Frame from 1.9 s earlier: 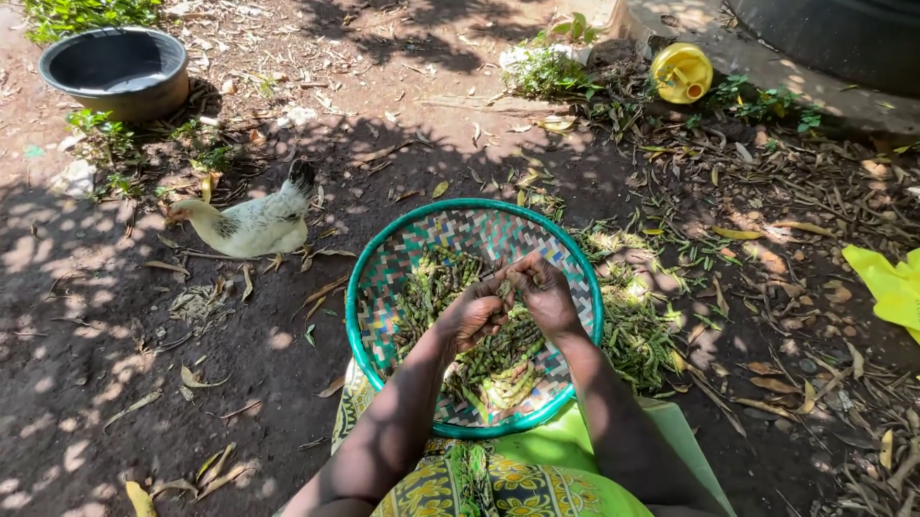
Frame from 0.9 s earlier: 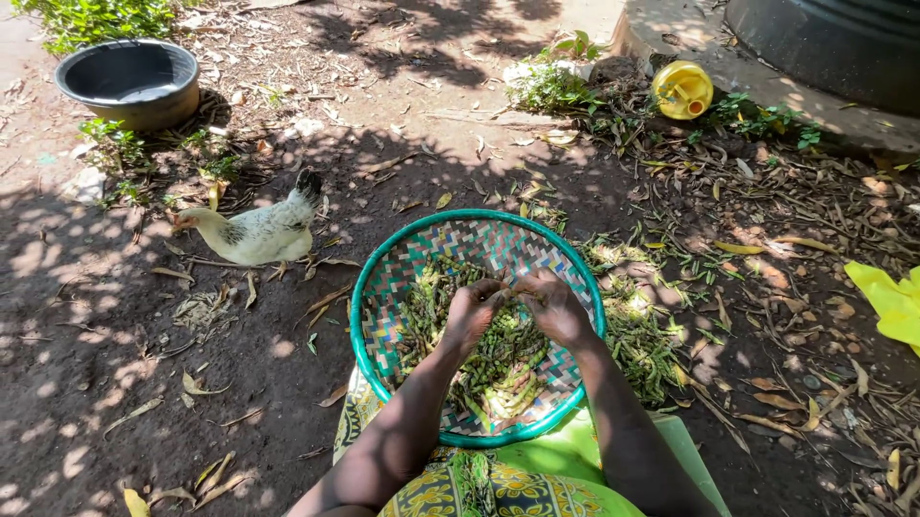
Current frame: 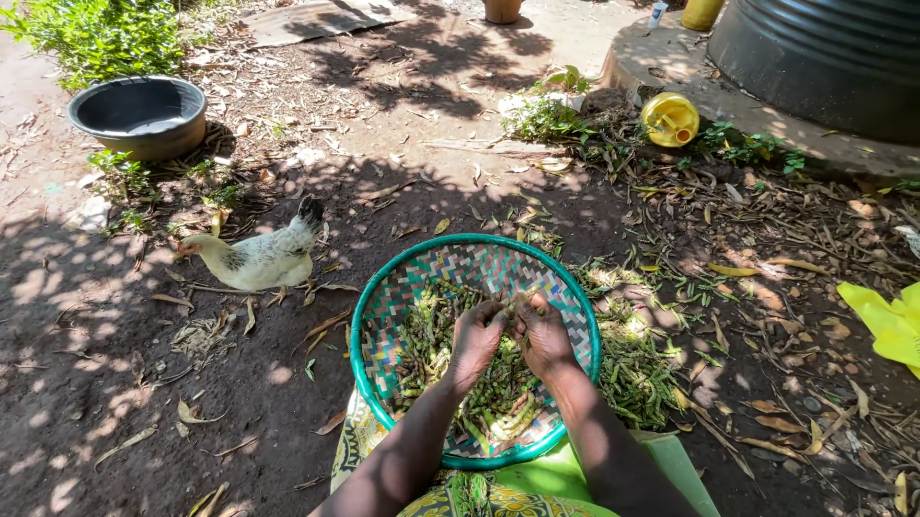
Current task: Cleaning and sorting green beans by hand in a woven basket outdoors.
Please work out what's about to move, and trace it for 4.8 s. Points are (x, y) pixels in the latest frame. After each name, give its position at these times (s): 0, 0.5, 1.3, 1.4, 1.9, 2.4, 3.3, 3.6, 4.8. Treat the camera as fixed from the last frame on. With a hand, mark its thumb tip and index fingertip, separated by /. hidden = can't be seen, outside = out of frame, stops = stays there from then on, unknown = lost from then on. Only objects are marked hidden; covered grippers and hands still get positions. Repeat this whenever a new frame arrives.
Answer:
green bean pod: (515, 300) (509, 302) (492, 301) (493, 306) (497, 311) (497, 314) (491, 310) (506, 308) (501, 310)
left hand: (506, 312)/(509, 316) (500, 316)/(507, 324) (482, 303)/(498, 306) (494, 303)/(506, 303) (495, 307)/(503, 311) (496, 315)/(492, 331) (487, 298)/(496, 310) (499, 310)/(504, 315) (498, 319)/(497, 313)
right hand: (521, 296)/(517, 305) (516, 301)/(509, 306) (503, 314)/(494, 291) (498, 323)/(493, 292) (510, 314)/(497, 295) (505, 320)/(501, 315) (494, 313)/(490, 304) (512, 305)/(511, 297) (501, 308)/(503, 310)

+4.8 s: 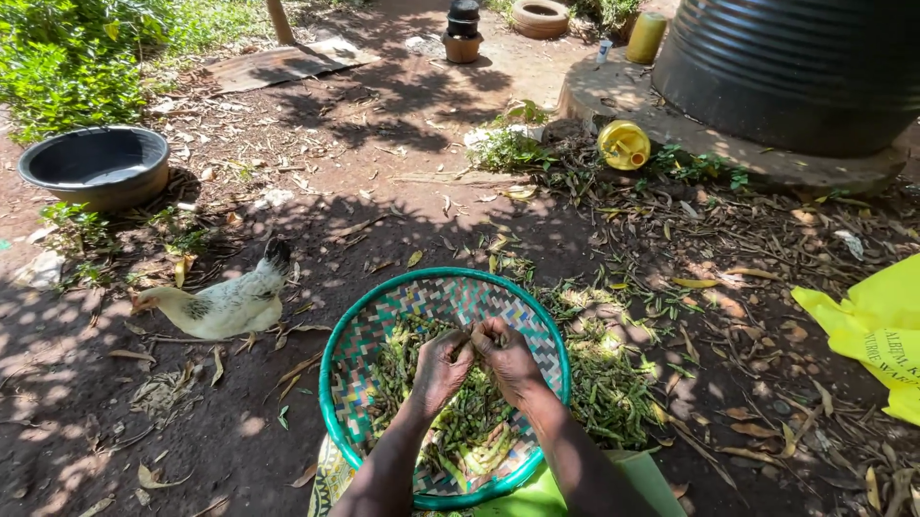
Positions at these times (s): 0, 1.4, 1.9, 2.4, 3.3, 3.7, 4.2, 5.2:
left hand: (470, 344)/(469, 338) (473, 337)/(472, 338) (471, 341)/(474, 334) (479, 341)/(478, 330) (472, 344)/(485, 341) (430, 324)/(442, 327) (425, 325)/(438, 336) (476, 352)/(482, 354)
right hand: (472, 333)/(475, 335) (481, 334)/(478, 328) (485, 328)/(485, 321) (487, 330)/(484, 323) (490, 328)/(489, 324) (598, 270)/(629, 263) (475, 352)/(464, 349) (476, 329)/(476, 324)

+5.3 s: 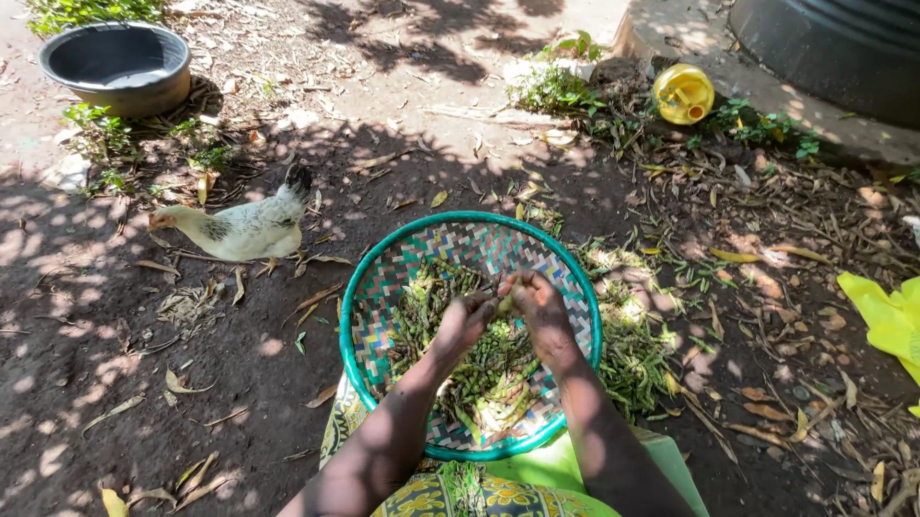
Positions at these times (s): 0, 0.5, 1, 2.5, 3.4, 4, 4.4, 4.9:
green bean pod: hidden hidden hidden (474, 270) (509, 284) (508, 282) (505, 286) (492, 294)
left hand: (497, 305)/(503, 307) (461, 281)/(472, 282) (467, 281)/(477, 287) (479, 286)/(480, 295) (500, 301)/(509, 303) (502, 301)/(494, 305) (482, 292)/(478, 301) (483, 285)/(492, 295)
right hand: (515, 288)/(511, 281) (507, 298)/(501, 277) (498, 318)/(489, 294) (511, 286)/(499, 241) (509, 281)/(508, 280) (501, 286)/(500, 297) (502, 297)/(490, 276) (503, 305)/(484, 270)

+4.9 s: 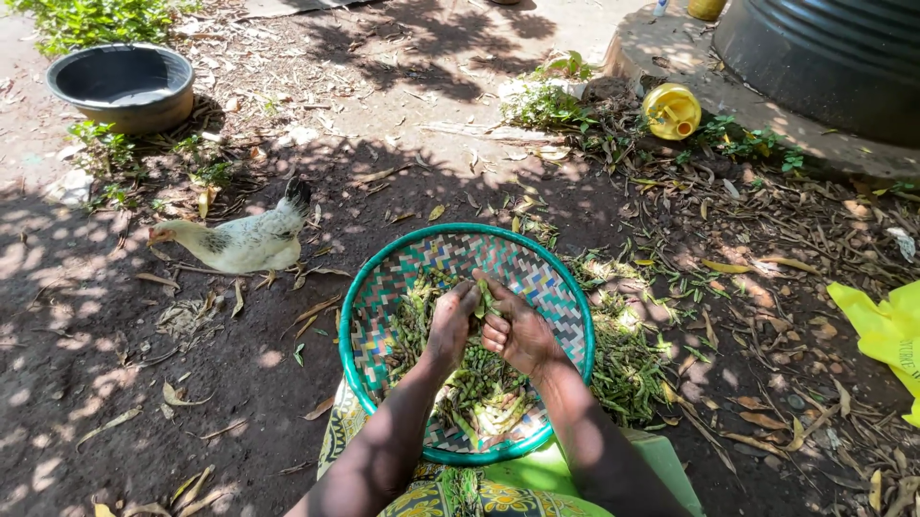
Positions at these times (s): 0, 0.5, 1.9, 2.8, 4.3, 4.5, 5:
green bean pod: (484, 297) (474, 294) (480, 305) (493, 309) (504, 289) stops
left hand: (476, 288)/(485, 299) (466, 287)/(482, 298) (482, 307)/(491, 309) (490, 308)/(503, 309) (487, 301)/(492, 313) (493, 305)/(502, 315) (488, 303)/(492, 314)
right hand: (496, 307)/(477, 274) (482, 316)/(476, 271) (481, 306)/(484, 307) (500, 288)/(501, 294) (501, 295)/(497, 291) (492, 290)/(496, 293) (502, 289)/(494, 294)

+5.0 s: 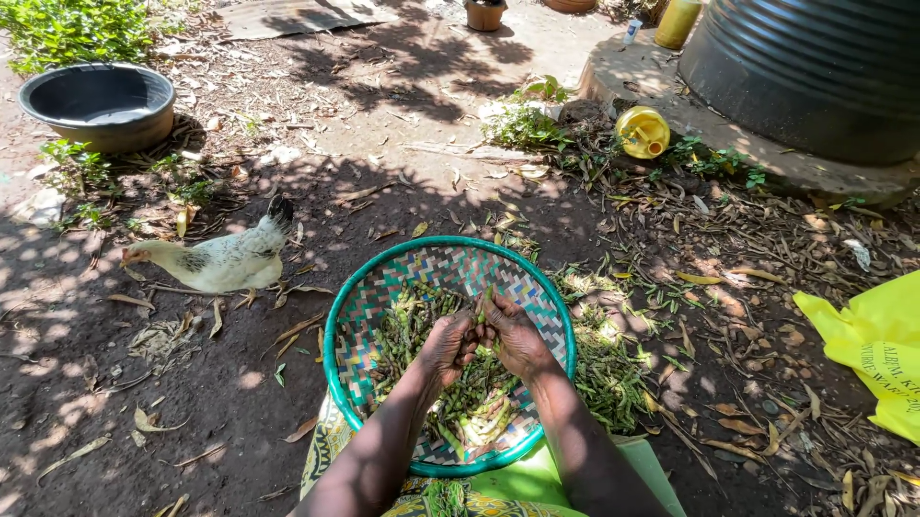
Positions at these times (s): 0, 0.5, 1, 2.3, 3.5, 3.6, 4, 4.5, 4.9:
left hand: (474, 316)/(478, 327) (459, 310)/(458, 323) (466, 303)/(476, 311) (476, 317)/(481, 324) (445, 301)/(454, 308) (456, 311)/(464, 315) (465, 317)/(475, 324) (444, 301)/(454, 305) (453, 306)/(454, 298)
right hand: (487, 301)/(479, 306) (476, 308)/(468, 304) (484, 316)/(464, 292) (481, 311)/(481, 305) (484, 326)/(490, 326) (490, 308)/(496, 313) (488, 314)/(492, 317) (464, 325)/(464, 330) (460, 321)/(457, 311)

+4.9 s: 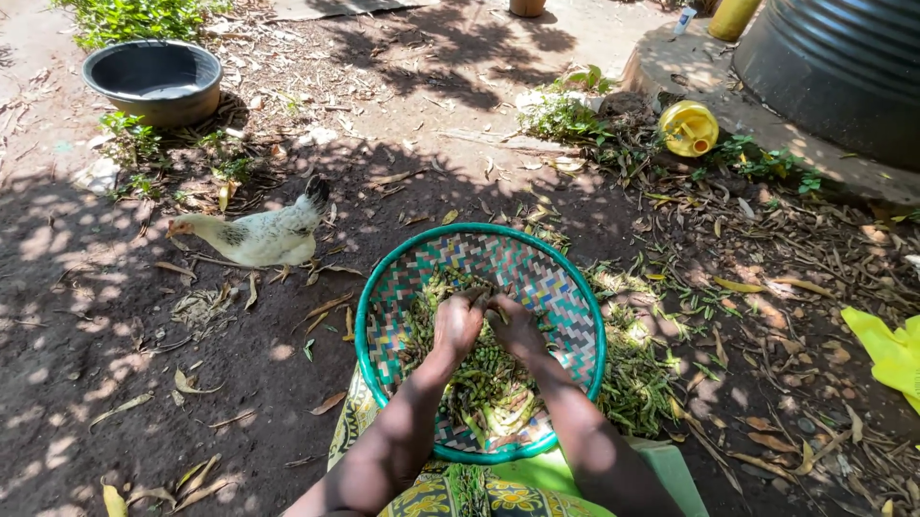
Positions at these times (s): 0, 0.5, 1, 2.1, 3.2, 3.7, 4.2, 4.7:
green bean pod: (489, 304) (502, 302) (516, 298) (507, 305) (518, 305) hidden hidden hidden
left hand: (482, 297)/(483, 288) (501, 304)/(503, 317) (510, 308)/(513, 317) (498, 301)/(504, 310) (519, 320)/(532, 306) (466, 276)/(476, 291) (460, 277)/(470, 285) (475, 283)/(485, 295)
right hand: (488, 312)/(486, 302) (507, 300)/(506, 299) (521, 298)/(520, 303) (504, 307)/(498, 296) (516, 305)/(511, 300) (631, 277)/(650, 261) (477, 374)/(468, 358) (528, 312)/(519, 311)

